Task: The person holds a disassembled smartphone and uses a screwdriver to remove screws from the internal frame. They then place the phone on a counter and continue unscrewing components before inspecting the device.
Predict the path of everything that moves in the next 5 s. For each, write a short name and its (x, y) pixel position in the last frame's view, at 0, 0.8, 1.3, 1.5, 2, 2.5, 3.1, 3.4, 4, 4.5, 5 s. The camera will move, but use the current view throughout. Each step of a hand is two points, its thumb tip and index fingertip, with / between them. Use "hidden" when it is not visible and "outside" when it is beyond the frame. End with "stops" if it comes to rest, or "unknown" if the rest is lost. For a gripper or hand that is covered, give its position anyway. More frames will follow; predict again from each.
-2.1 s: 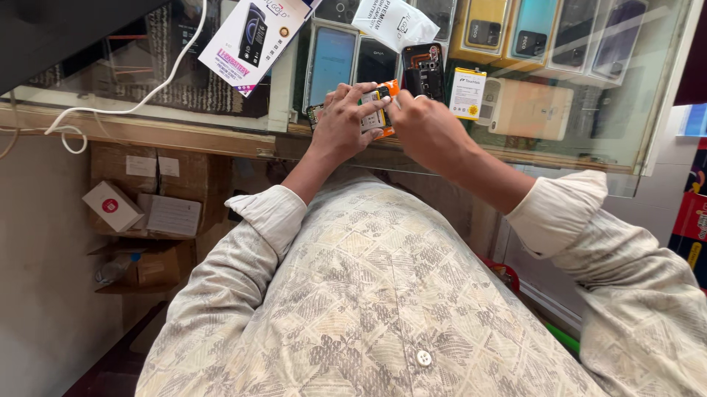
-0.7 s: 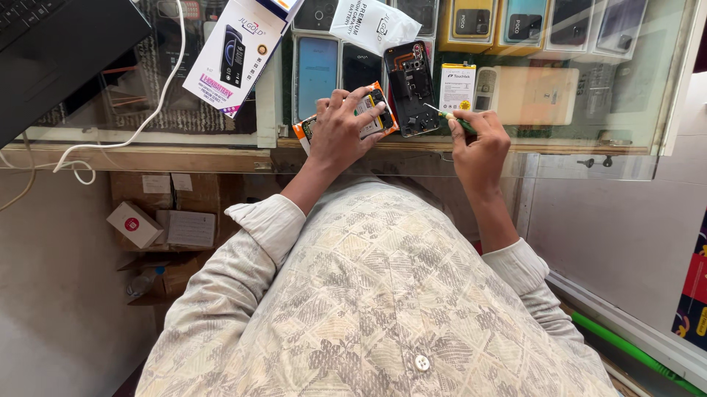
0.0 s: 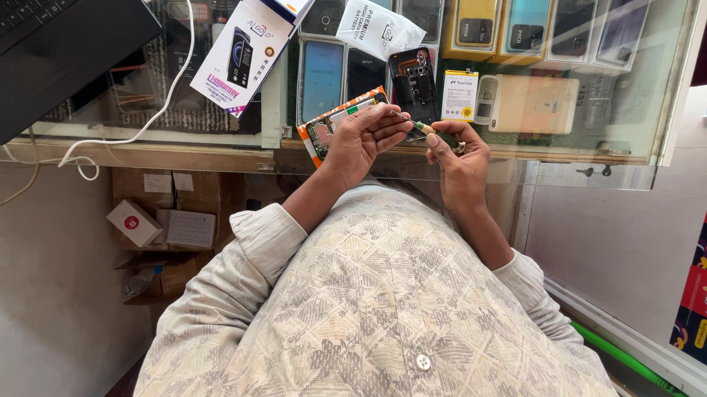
green-handled screwdriver: (435, 133) (429, 153) (432, 145) (432, 129) (415, 104) (415, 105) (406, 104) (404, 104) hidden hidden hidden
left hand: (376, 104)/(394, 110) (380, 145)/(385, 147) (381, 134)/(391, 136) (386, 137)/(386, 113) (395, 150)/(403, 102) (396, 153)/(403, 106) (388, 141)/(382, 91) stops
right hand: (432, 137)/(435, 127) (427, 157)/(431, 143) (429, 148)/(436, 138) (426, 132)/(434, 123) (408, 106)/(417, 99) (407, 109)/(416, 102) (400, 111)/(417, 105) (401, 112)/(417, 103) (395, 107)/(417, 102) (398, 105)/(418, 99) (402, 108)/(413, 102)

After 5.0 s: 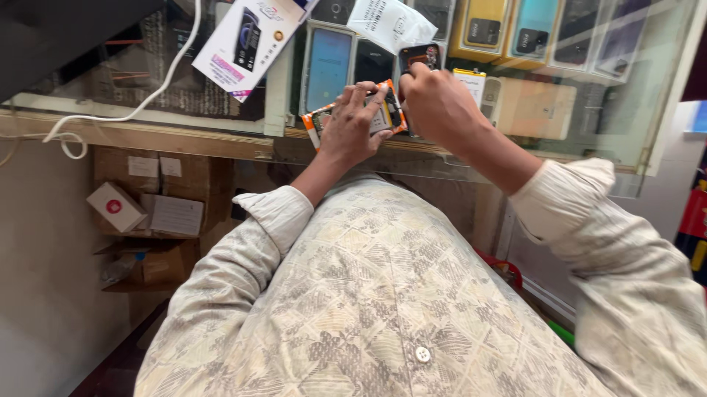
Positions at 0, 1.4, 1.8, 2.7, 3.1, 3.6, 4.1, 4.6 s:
green-handled screwdriver: hidden (446, 100) (463, 129) (435, 139) (437, 140) (439, 146) stops
left hand: (388, 137)/(385, 86) (389, 135)/(396, 102) (372, 128)/(396, 115) (381, 114)/(396, 121) (387, 119)/(397, 120) (385, 126)/(392, 127) (386, 130)/(393, 133) (391, 138)/(396, 141)
right hand: (406, 104)/(417, 98) (440, 103)/(447, 95) (460, 130)/(465, 123) (437, 138)/(434, 134) (436, 138)/(435, 134) (439, 144)/(441, 139) stops

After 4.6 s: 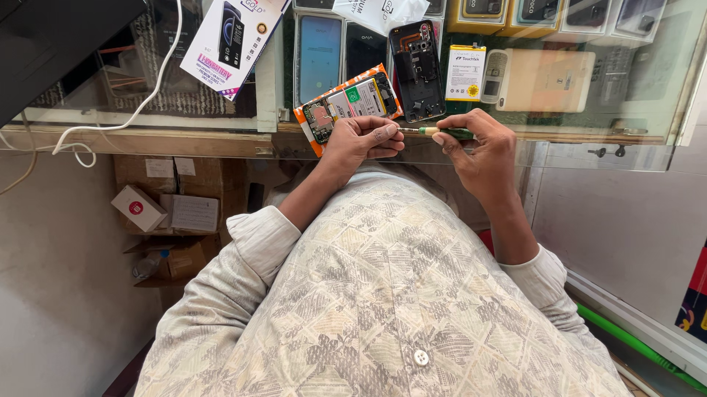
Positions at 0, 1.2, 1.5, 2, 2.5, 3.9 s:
green-handled screwdriver: (437, 131) (423, 103) (421, 103) (411, 105) hidden hidden
left hand: (390, 125)/(396, 127) (397, 151)/(409, 103) (396, 150)/(408, 104) (385, 123)/(382, 73) stops
right hand: (435, 133)/(440, 123) (412, 106)/(425, 98) (411, 107)/(423, 99) (402, 110)/(422, 104) (411, 107)/(430, 99) (402, 118)/(419, 111)

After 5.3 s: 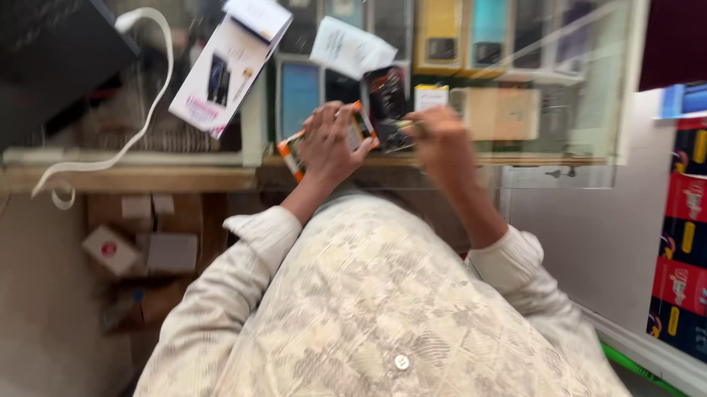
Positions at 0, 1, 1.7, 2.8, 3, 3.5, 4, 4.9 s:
green-handled screwdriver: (418, 125) (434, 131) (434, 139) (439, 139) (444, 139) (434, 142) (429, 142) (413, 153)
left hand: (370, 142)/(352, 109) (361, 133)/(353, 110) (393, 115)/(402, 120) (400, 126)/(403, 125) (397, 124)/(395, 120) (387, 109)/(401, 120) (387, 121)/(394, 125) (371, 145)/(377, 150)
right hand: (410, 131)/(412, 124) (431, 130)/(436, 124) (432, 140)/(437, 134) (441, 138)/(442, 135) (445, 138)/(446, 134) (441, 140)/(434, 139) (435, 139)/(430, 139) (414, 154)/(415, 146)

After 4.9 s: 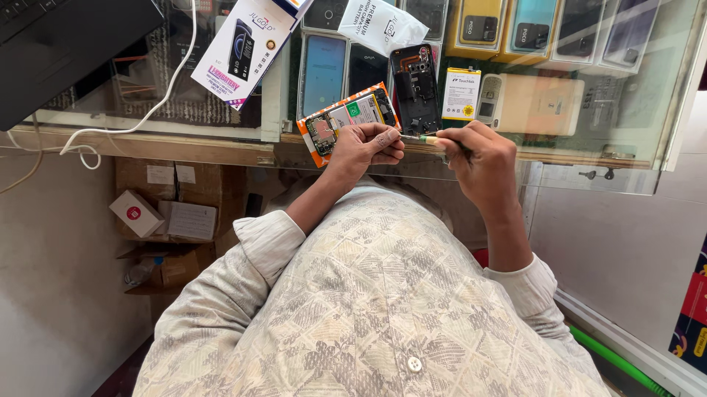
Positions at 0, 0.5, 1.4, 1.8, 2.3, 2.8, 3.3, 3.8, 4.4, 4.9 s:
green-handled screwdriver: (436, 140) (434, 124) (406, 90) (403, 91) hidden hidden hidden hidden hidden (400, 86)
left hand: (393, 129)/(399, 134) (379, 115)/(387, 116) (392, 136)/(397, 92) (392, 136)/(396, 92) (391, 137)/(379, 86) stops
right hand: (437, 142)/(439, 133) (430, 126)/(434, 117) (399, 92)/(408, 85) (399, 93)/(405, 88) (393, 94)/(408, 81) (399, 90)/(405, 80) (393, 85)/(402, 79) (395, 86)/(410, 83) (397, 88)/(412, 84) (401, 91)/(410, 86)

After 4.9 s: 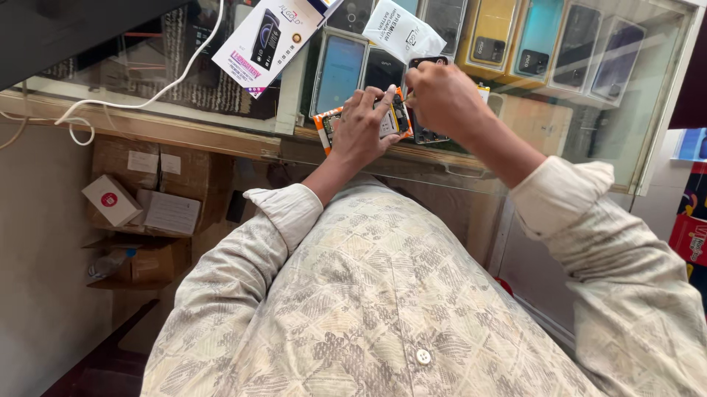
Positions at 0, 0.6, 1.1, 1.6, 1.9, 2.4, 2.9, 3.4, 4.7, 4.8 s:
green-handled screwdriver: (411, 94) (467, 134) (463, 127) (458, 128) (450, 131) (451, 131) (447, 133) (425, 90) (414, 89) (413, 89)
left hand: (396, 140)/(391, 90) (396, 143)/(391, 98) (394, 141)/(391, 96) (398, 106)/(409, 110) (398, 101)/(412, 111) (404, 114)/(411, 120) (397, 118)/(406, 127) (393, 141)/(404, 90) (392, 144)/(399, 94) (392, 144)/(399, 93)
right hand: (412, 99)/(421, 95) (464, 133)/(470, 125) (461, 128)/(465, 122) (461, 133)/(463, 127) (446, 136)/(451, 128) (455, 135)/(457, 127) (451, 133)/(454, 127) (419, 91)/(426, 84) (407, 90)/(410, 86) (407, 90)/(411, 86)

